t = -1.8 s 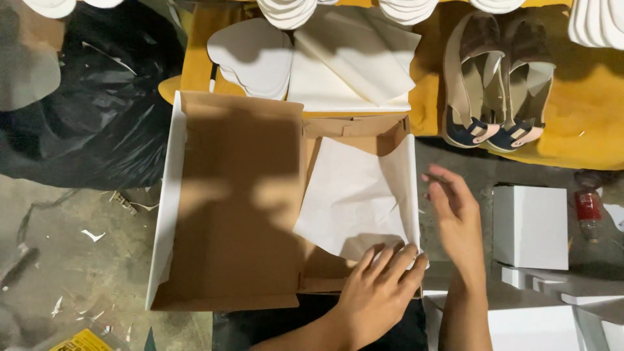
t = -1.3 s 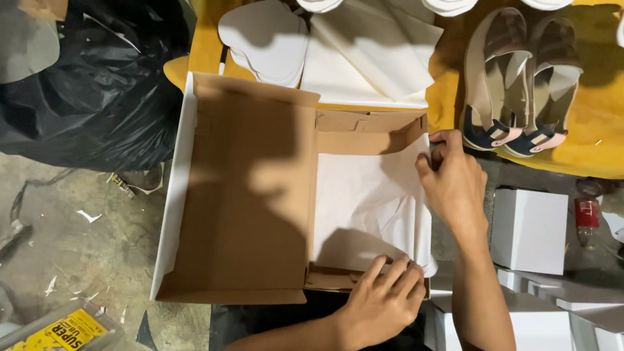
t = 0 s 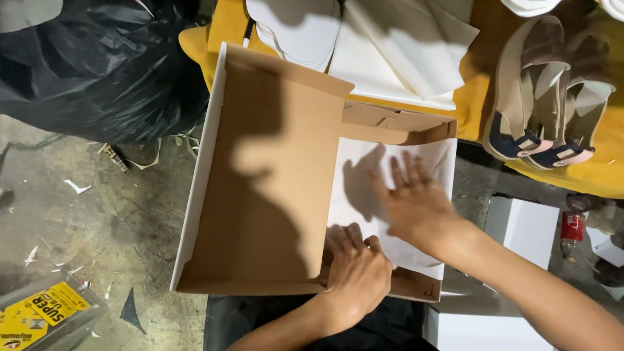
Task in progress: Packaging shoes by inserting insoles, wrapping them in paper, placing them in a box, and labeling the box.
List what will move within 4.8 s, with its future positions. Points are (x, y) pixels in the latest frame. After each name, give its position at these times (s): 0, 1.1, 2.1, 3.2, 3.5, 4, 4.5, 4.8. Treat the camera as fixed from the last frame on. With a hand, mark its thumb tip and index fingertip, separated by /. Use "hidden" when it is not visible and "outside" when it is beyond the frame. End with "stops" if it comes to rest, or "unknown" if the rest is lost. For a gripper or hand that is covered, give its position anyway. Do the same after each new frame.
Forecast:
white wrapping paper sheet: (390, 203) (384, 201) (385, 203) (373, 203) stops
beige slip-on shoe with navy heel: (577, 102) (577, 102) hidden (403, 209) (400, 210) (394, 208) (401, 209) (400, 206)
right hand: (387, 237)/(368, 171) (560, 171)/(572, 158) unknown

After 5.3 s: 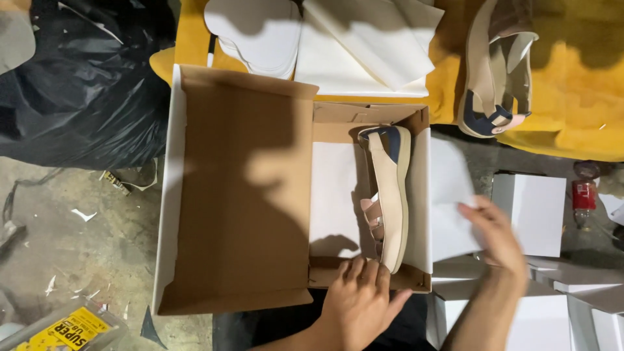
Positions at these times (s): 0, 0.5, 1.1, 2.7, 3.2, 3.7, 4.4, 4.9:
white cardboard shoebox: (370, 199) (370, 199) (370, 199) (370, 196) (387, 199) (384, 197) (377, 201) (377, 201)
white wrapping paper sheet: (429, 200) (369, 195) (377, 195) (377, 195) hidden hidden hidden hidden
beige slip-on shoe with navy heel: (497, 64) (497, 64) (506, 62) (331, 196) hidden hidden hidden hidden
left hand: (414, 291)/(383, 270) (410, 307)/(394, 272) (420, 306)/(402, 309) outside/(212, 284) (427, 315)/(467, 286) (442, 286)/(459, 277) (404, 287)/(420, 242) (213, 53)/(205, 48)
right hand: (460, 209)/(461, 203) (333, 225)/(339, 211) (488, 101)/(518, 71) (348, 257)/(349, 206) (490, 170)/(479, 156) (440, 118)/(437, 113) (450, 118)/(453, 126) (502, 168)/(496, 172)

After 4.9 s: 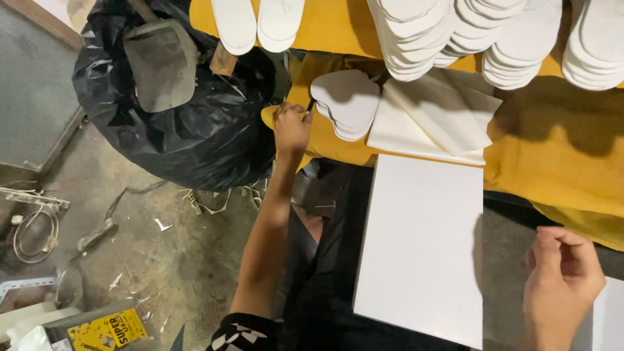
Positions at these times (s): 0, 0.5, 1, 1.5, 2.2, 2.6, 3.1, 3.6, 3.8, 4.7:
white cardboard shoebox: (423, 248) (423, 248) (421, 249) (414, 243) (434, 230) (442, 226) stops
black pen with white end: (308, 109) (350, 206) (528, 308) (500, 296) outside outside (563, 350) outside (572, 350) outside
left hand: (307, 113)/(302, 110) (337, 212)/(340, 209) (415, 342)/(426, 339) (416, 338)/(429, 333) (434, 291)/(486, 270) (465, 285)/(490, 262) (466, 286)/(489, 262) stops
right hand: (548, 232)/(542, 235) (439, 256)/(451, 222) (510, 288)/(507, 278) (480, 282)/(480, 267) (543, 301)/(544, 298) (518, 300)/(517, 298) (510, 299)/(514, 298) (519, 305)/(526, 303) (521, 305)/(526, 302) (529, 308)/(534, 308)

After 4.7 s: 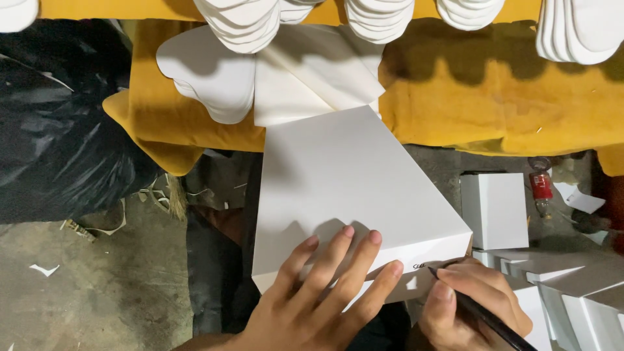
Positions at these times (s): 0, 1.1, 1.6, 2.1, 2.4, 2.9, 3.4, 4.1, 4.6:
black pen with white end: (489, 317) (485, 315) (486, 315) (484, 316) (539, 322) (501, 313) (496, 312) (509, 312) (513, 314)
left hand: (379, 301)/(396, 264) (377, 302)/(395, 261) (378, 302)/(396, 261) (380, 303)/(396, 261) (376, 298)/(396, 261) (381, 286)/(393, 259) (380, 288)/(392, 259) stops
right hand: (440, 279)/(444, 273) (438, 279)/(442, 274) (439, 275)/(442, 269) (437, 278)/(441, 273) (493, 290)/(497, 284) (456, 283)/(464, 280) (453, 279)/(455, 274) (461, 275)/(462, 271) (464, 274)/(466, 270)

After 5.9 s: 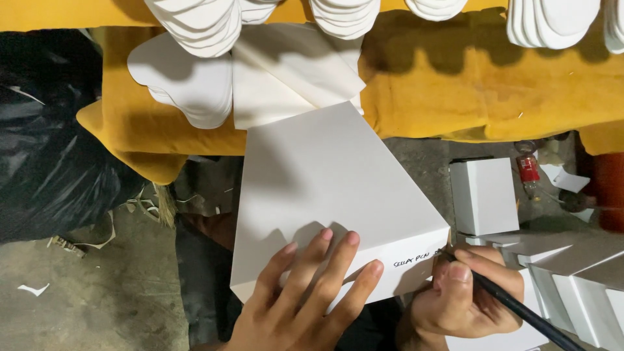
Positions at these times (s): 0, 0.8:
white cardboard shoebox: (329, 202) (387, 269)
black pen with white end: (513, 304) (478, 280)
right hand: (467, 268)/(463, 260) (478, 280)/(448, 232)

